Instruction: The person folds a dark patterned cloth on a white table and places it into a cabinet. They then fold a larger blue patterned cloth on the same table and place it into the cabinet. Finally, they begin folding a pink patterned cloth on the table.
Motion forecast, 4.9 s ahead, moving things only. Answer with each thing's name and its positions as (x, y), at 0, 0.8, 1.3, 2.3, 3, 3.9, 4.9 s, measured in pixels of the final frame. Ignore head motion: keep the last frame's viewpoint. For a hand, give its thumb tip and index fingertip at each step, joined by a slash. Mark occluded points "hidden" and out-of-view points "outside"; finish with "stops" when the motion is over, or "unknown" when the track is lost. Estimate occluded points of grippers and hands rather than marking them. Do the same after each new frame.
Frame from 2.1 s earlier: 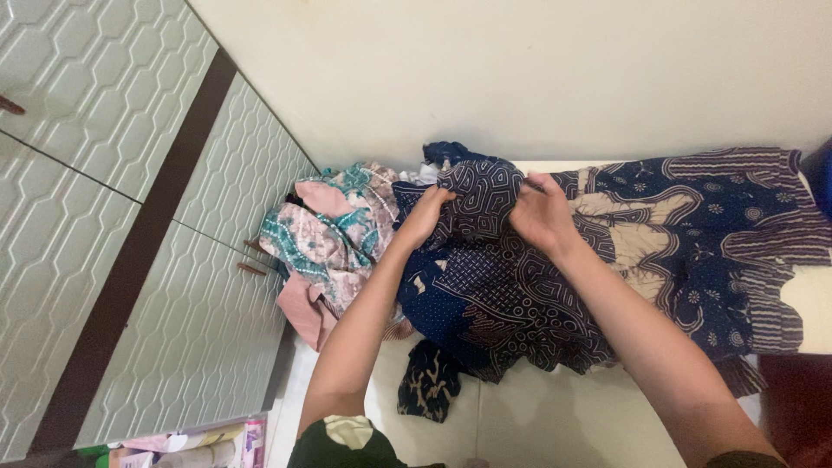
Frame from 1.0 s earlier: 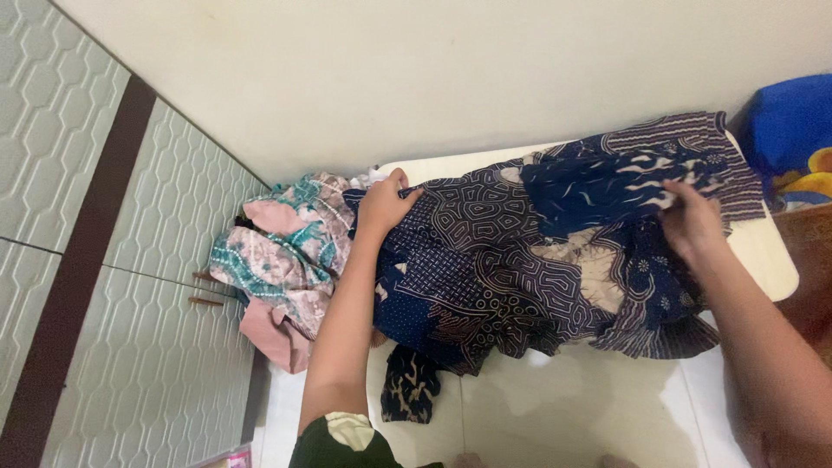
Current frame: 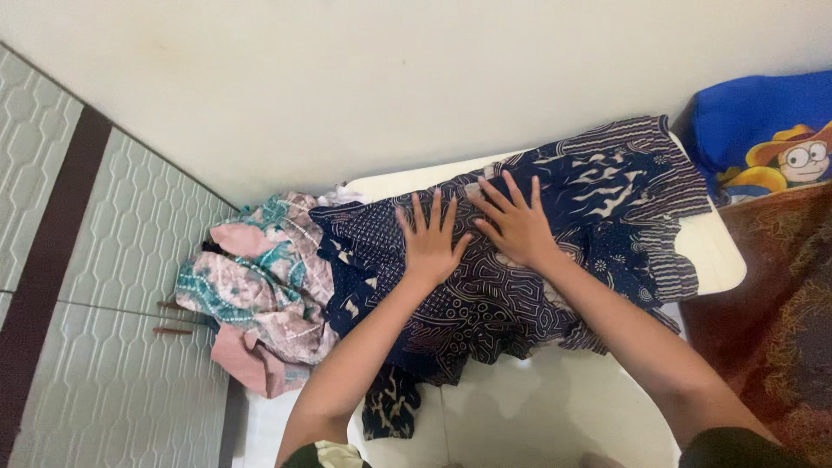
navy blue batik patterned dress: (501, 254) (502, 243) (502, 240) (499, 241) (499, 236) stops
left hand: (469, 234)/(452, 197) (440, 203)/(428, 172) (432, 190)/(416, 163) (502, 235)/(504, 200) (597, 243)/(604, 208) (600, 246)/(612, 216) (597, 238)/(596, 201)
right hand: (479, 223)/(472, 193) (559, 172)/(571, 142) (564, 161)/(576, 133) (631, 242)/(605, 202) (640, 270)/(650, 256) (721, 205)/(705, 204) (703, 183)/(721, 174)

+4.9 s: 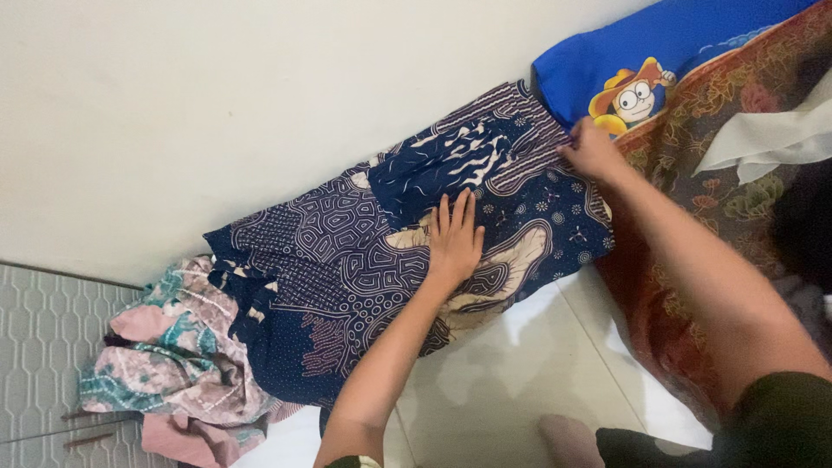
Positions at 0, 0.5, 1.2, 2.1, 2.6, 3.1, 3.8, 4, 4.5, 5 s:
navy blue batik patterned dress: (400, 244) (394, 248) (395, 250) (381, 237) (388, 241) (378, 250) (380, 221) (373, 221) (368, 202) (363, 198)
left hand: (481, 227)/(470, 194) (449, 235)/(431, 203) (345, 282)/(324, 251) (396, 287)/(385, 248) (376, 319)/(389, 289) (350, 297)/(349, 274) (370, 268)/(359, 251) (362, 264)/(352, 245) (333, 215)/(322, 197) (348, 208)/(335, 198)
right hand: (560, 151)/(573, 139) (476, 216)/(469, 183) (455, 234)/(447, 198) (413, 324)/(399, 269) (475, 292)/(451, 268) (479, 248)/(466, 242) (430, 253)/(430, 232) (494, 204)/(485, 190) (525, 105)/(519, 89) (501, 89)/(505, 80)

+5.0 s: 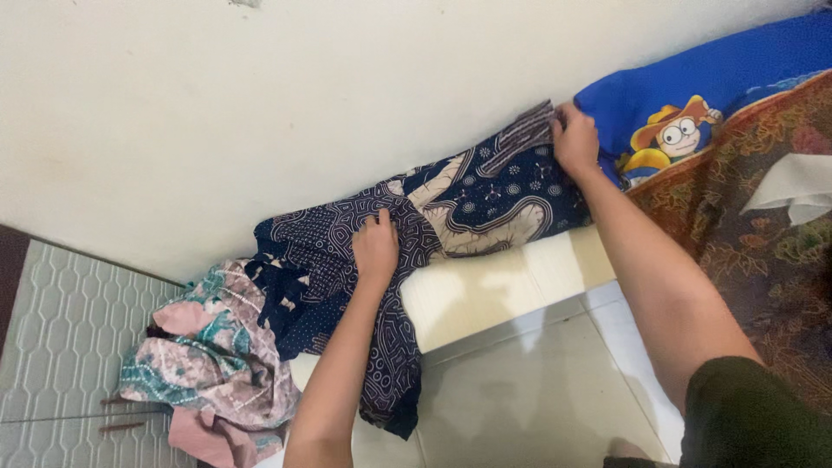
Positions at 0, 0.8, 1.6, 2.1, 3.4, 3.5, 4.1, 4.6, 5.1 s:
navy blue batik patterned dress: (410, 218) (418, 216) (413, 227) (411, 232) (389, 223) (395, 222) (400, 222) (397, 227) (405, 219)
left hand: (395, 227)/(383, 217) (488, 220)/(479, 185) (451, 236)/(435, 204) (323, 310)/(337, 278) (250, 293)/(239, 267) (263, 295)/(260, 269) (283, 290)/(279, 253) (295, 277)/(292, 258) (291, 277)/(288, 256)
right hand: (553, 120)/(557, 111) (534, 127)/(541, 109) (513, 170)/(516, 141) (436, 238)/(416, 208) (344, 272)/(313, 261) (345, 307)/(321, 301) (350, 212)/(341, 205) (364, 260)/(317, 248) (337, 308)/(319, 298)

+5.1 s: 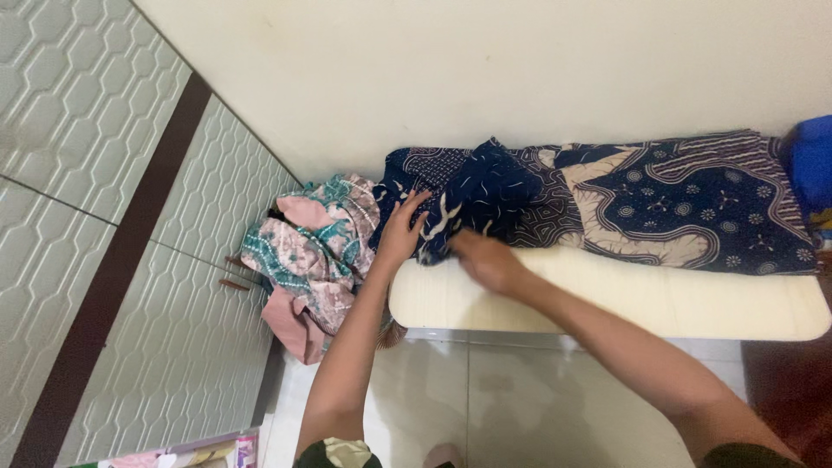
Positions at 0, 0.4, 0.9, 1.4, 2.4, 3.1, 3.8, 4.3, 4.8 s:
navy blue batik patterned dress: (566, 202) (571, 199) (575, 200) (579, 209) (581, 249) (568, 252) (585, 251) (579, 245) (563, 244)
left hand: (426, 213)/(429, 193) (429, 205)/(426, 197) (445, 202)/(437, 177) (544, 230)/(539, 193) (512, 243)/(500, 211) (615, 250)/(619, 217) (573, 251)/(567, 214) (432, 237)/(416, 208) (363, 231)/(347, 238)
right hand: (461, 261)/(447, 244) (662, 98)/(692, 96) (691, 181)/(707, 168) (567, 206)/(573, 172) (586, 255)/(602, 216) (673, 232)/(685, 201) (593, 251)/(597, 214) (492, 254)/(493, 216) (403, 253)/(404, 217)

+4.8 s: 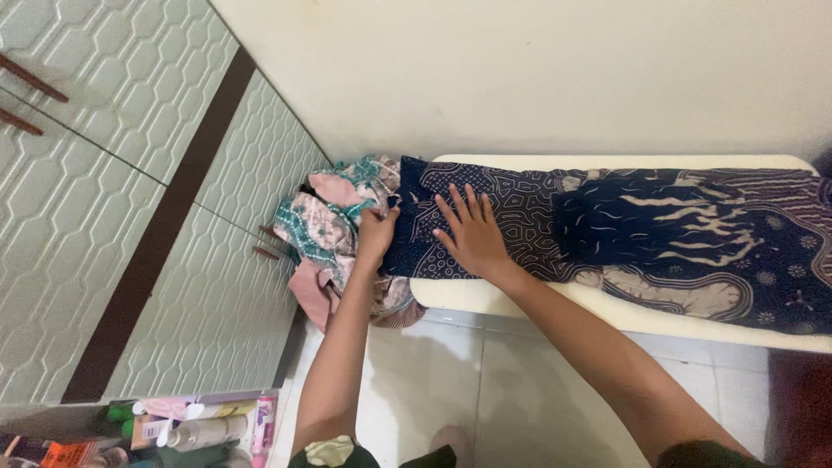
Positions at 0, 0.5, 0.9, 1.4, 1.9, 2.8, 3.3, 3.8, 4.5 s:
navy blue batik patterned dress: (598, 237) (600, 233) (627, 246) (664, 247) (682, 257) (679, 261) (670, 257) (627, 254) (649, 253)
left hand: (395, 209)/(379, 214) (409, 207)/(411, 201) (477, 182)/(497, 171) (553, 147)/(542, 125) (609, 178)/(601, 179) (564, 214)/(558, 186) (537, 228)/(511, 204) (520, 203)/(511, 199) (626, 225)/(626, 184)
right hand: (436, 232)/(439, 196) (437, 223)/(445, 190) (488, 181)/(483, 185) (613, 194)/(604, 190) (662, 225)/(676, 209) (604, 224)/(622, 197) (598, 222)/(621, 194) (560, 217)/(566, 193) (658, 158)/(642, 162)

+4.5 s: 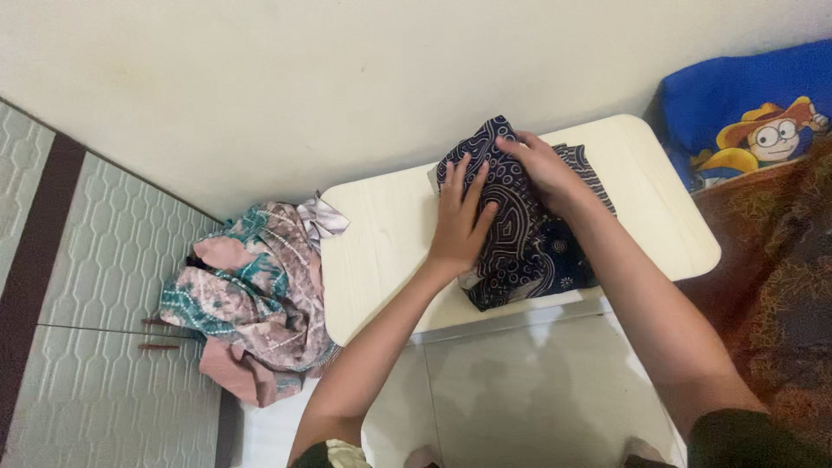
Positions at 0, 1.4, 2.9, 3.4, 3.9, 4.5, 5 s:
navy blue batik patterned dress: (526, 221) (565, 216) (518, 222) (509, 220) (500, 222) stops
left hand: (495, 203)/(485, 165) (566, 219)/(553, 176) (469, 193)/(451, 188) (458, 179)/(453, 176) (498, 191)/(483, 169) (475, 193)/(462, 171) (446, 196)/(431, 174)
right hand: (504, 134)/(497, 139) (594, 151)/(596, 162) (529, 180)/(551, 152) (556, 152)/(561, 158) (538, 153)/(550, 157) (498, 190)/(503, 164) (506, 187)/(514, 159)

